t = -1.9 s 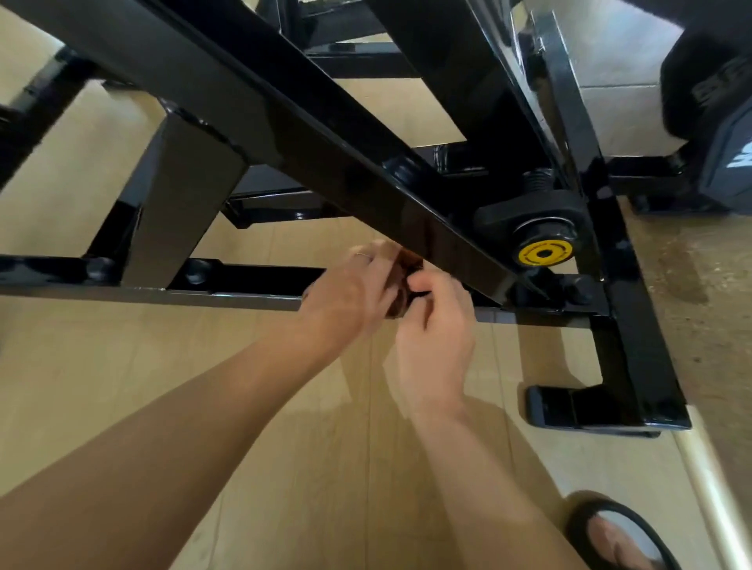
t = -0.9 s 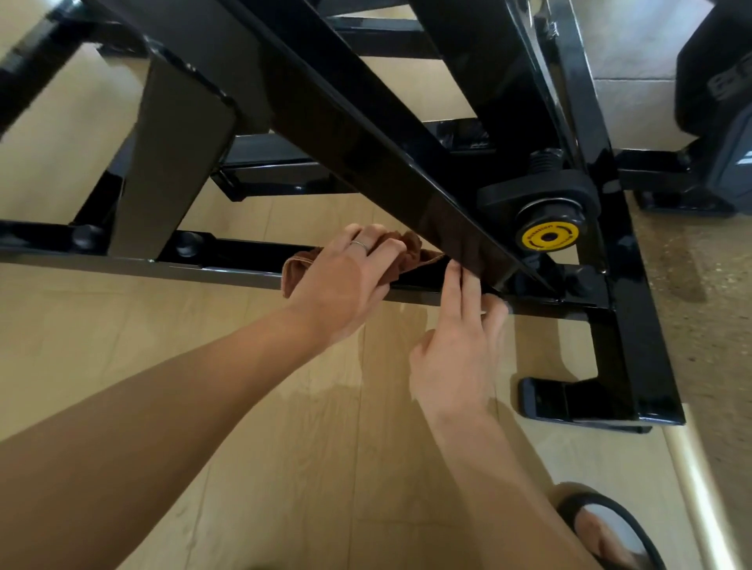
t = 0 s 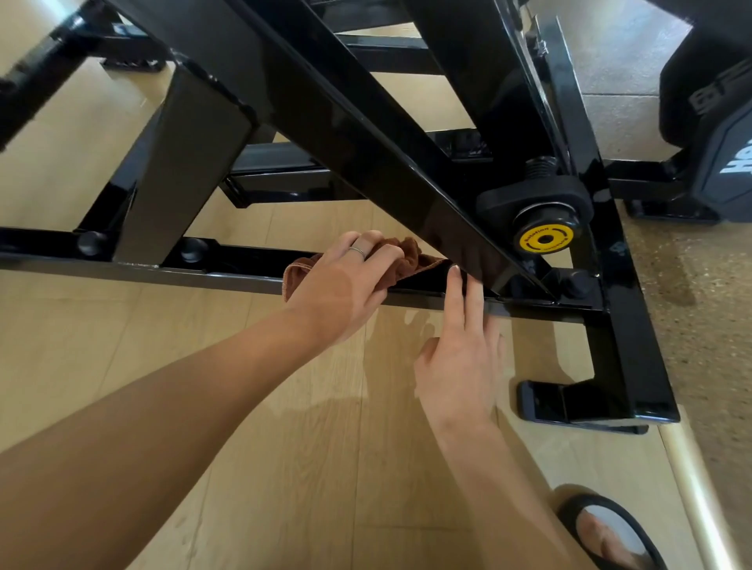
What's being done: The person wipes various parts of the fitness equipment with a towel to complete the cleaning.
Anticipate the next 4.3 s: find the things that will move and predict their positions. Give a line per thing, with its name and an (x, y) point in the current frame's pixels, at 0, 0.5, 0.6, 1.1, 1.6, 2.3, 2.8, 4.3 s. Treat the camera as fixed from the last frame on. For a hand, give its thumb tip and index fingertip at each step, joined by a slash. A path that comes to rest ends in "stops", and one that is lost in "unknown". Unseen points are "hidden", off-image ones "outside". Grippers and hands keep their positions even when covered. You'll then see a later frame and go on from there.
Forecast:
brown towel: (388, 262) (391, 261) (391, 261) (389, 261) (268, 246) (272, 247) (242, 261) (382, 289)
left hand: (381, 285)/(391, 254) (381, 285)/(391, 254) (380, 286)/(391, 253) (382, 286)/(391, 254) (263, 274)/(269, 244) (276, 267)/(278, 239) (239, 282)/(231, 256) (409, 285)/(384, 304)
right hand: (433, 341)/(458, 269) (438, 343)/(466, 271) (439, 344)/(467, 272) (442, 338)/(471, 275) (359, 331)/(372, 252) (362, 322)/(374, 262) (368, 323)/(375, 265) (479, 351)/(504, 307)

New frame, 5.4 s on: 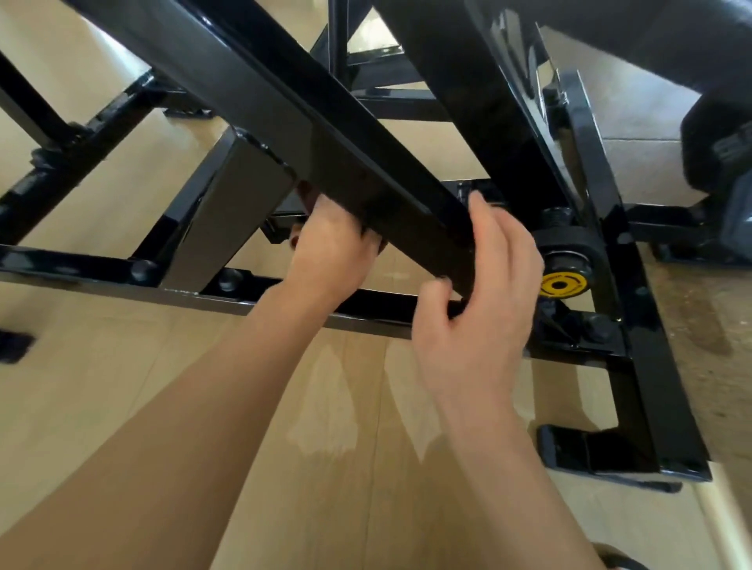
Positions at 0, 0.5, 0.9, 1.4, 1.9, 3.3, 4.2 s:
brown towel: (305, 202) (306, 207) (307, 212) (308, 217) (310, 213) (192, 173) (157, 245)
left hand: (373, 217)/(379, 206) (321, 214)/(320, 227) unknown
right hand: (450, 280)/(475, 211) (449, 281)/(457, 199) (422, 282)/(465, 190) (412, 278)/(461, 200) (415, 279)/(462, 200) (222, 273)/(264, 189) (119, 214)/(152, 184)

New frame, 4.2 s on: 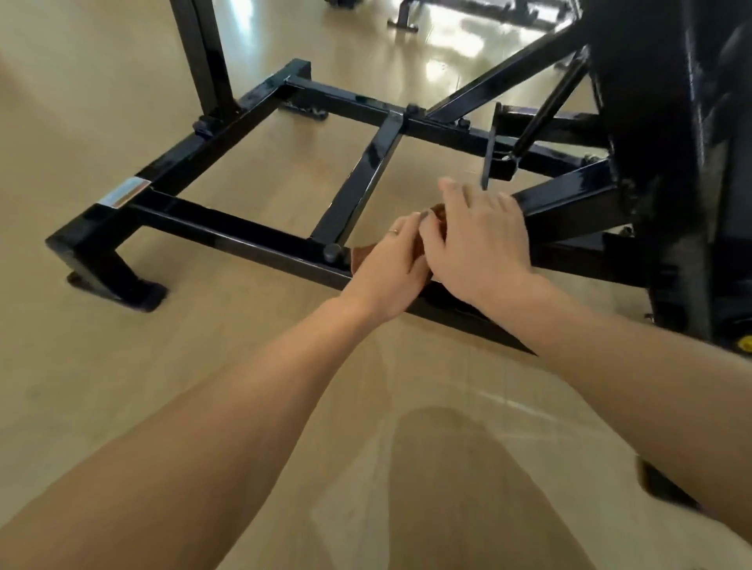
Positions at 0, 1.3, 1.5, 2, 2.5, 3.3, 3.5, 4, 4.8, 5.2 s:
brown towel: (405, 239) (372, 211) (355, 214) (319, 221) (349, 238) (308, 221) (312, 213) (338, 174) (347, 160) (319, 199)
left hand: (435, 243)/(439, 225) (383, 222)/(382, 204) (385, 248)/(387, 236) (297, 233)/(305, 213) (337, 239)/(354, 225) (281, 211)/(286, 218) (294, 200)/(288, 217) stops
right hand: (427, 211)/(439, 190) (390, 242)/(391, 244) (391, 244)/(396, 246) (392, 233)/(390, 239) (381, 229)/(374, 235) (292, 223)/(310, 201) (307, 214)/(319, 199) (341, 164)/(355, 152) (353, 148)/(370, 138) (327, 193)/(345, 184)

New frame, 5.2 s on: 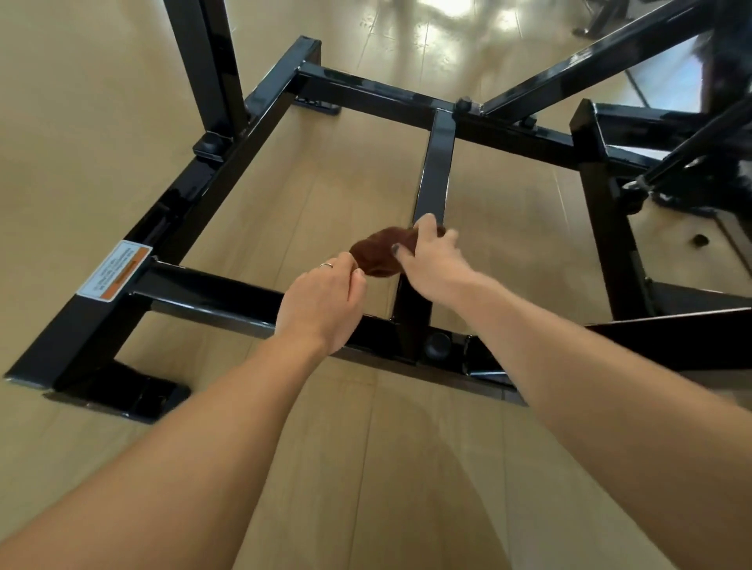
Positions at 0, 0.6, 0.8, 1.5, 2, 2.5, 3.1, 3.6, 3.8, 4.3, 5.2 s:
brown towel: (385, 250) (422, 304) (389, 309) (283, 274) (335, 302) (317, 304) (212, 280) (166, 241) (138, 252) (90, 313) (166, 228)
left hand: (359, 265)/(354, 281) (367, 301)/(380, 265) (399, 319)/(399, 261) (280, 284)/(269, 281) (321, 328)/(316, 317) (367, 350)/(365, 310) (193, 313)/(194, 295) (161, 252)/(149, 263) (140, 294)/(126, 304) (69, 362)/(43, 379) (156, 242)/(166, 219)
right hand: (399, 244)/(417, 227) (336, 347)/(351, 291) (406, 338)/(389, 278) (405, 286)/(409, 270) (400, 282)/(400, 266) (388, 283)/(373, 297) (316, 296)/(313, 290) (312, 298)/(317, 305) (313, 301)/(317, 285) (266, 279)/(273, 253) (248, 255)/(268, 311)

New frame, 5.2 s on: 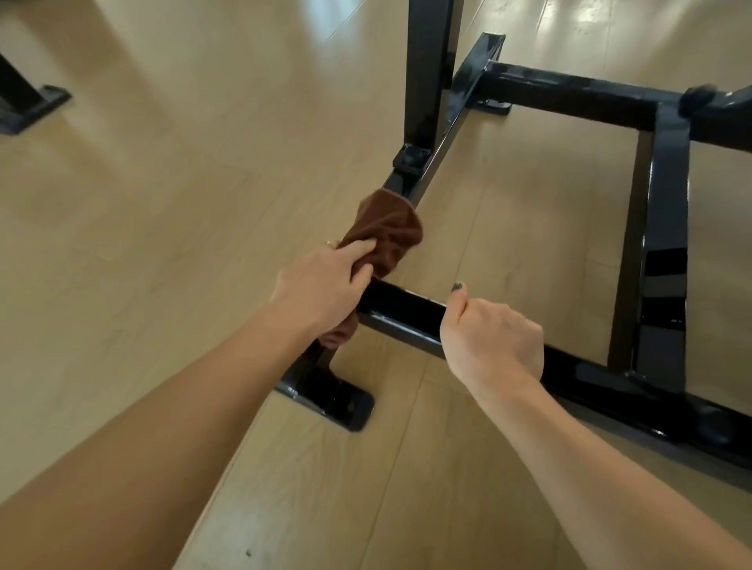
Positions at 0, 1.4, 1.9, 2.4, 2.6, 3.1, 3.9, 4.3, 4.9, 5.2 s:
brown towel: (376, 244) (290, 355) (312, 334) (336, 368) (334, 363) (330, 330) (340, 297) (340, 294) (392, 217) (399, 205)
left hand: (370, 259)/(373, 235) (321, 367)/(296, 337) (283, 403)/(318, 363) (333, 384)/(370, 365) (283, 392)/(318, 376) (322, 347)/(317, 308) (335, 319)/(331, 275) (338, 313)/(335, 270) (402, 215)/(408, 186) (406, 207)/(407, 174)
right hand: (464, 281)/(472, 341) (468, 283)/(472, 327) (467, 284)/(472, 326) (464, 284)/(470, 336) (465, 286)/(468, 330) (469, 287)/(469, 334) (471, 289)/(473, 332) (463, 285)/(465, 333) (467, 287)/(465, 337) (473, 302)/(465, 303)

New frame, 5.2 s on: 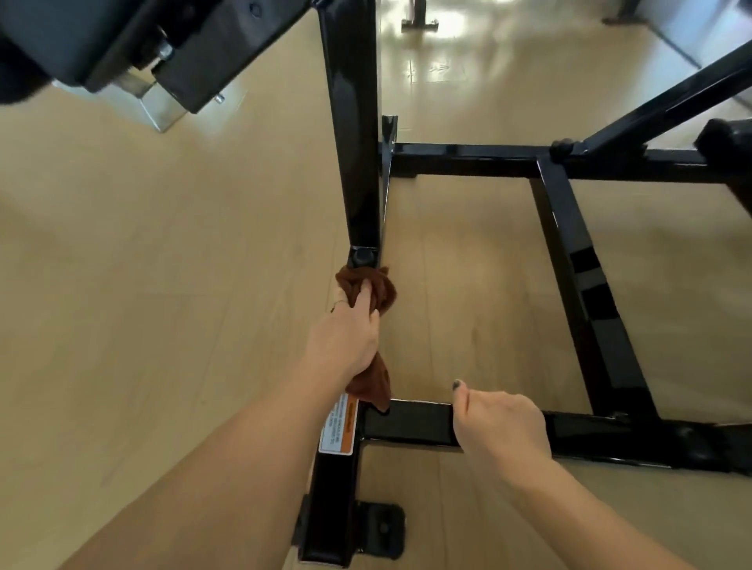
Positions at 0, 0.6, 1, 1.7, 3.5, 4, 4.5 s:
brown towel: (367, 308) (343, 380) (345, 183) (368, 81) (353, 99) (360, 147) (366, 183)
left hand: (375, 310)/(364, 276) (360, 320)/(365, 332) (277, 104)/(305, 125) (329, 35)/(354, 55) (409, 119)/(321, 77) unknown
right hand: (471, 390)/(458, 384) (431, 316)/(434, 302) (392, 117)/(371, 146) (383, 55)/(409, 21) (408, 95)/(394, 111) unknown

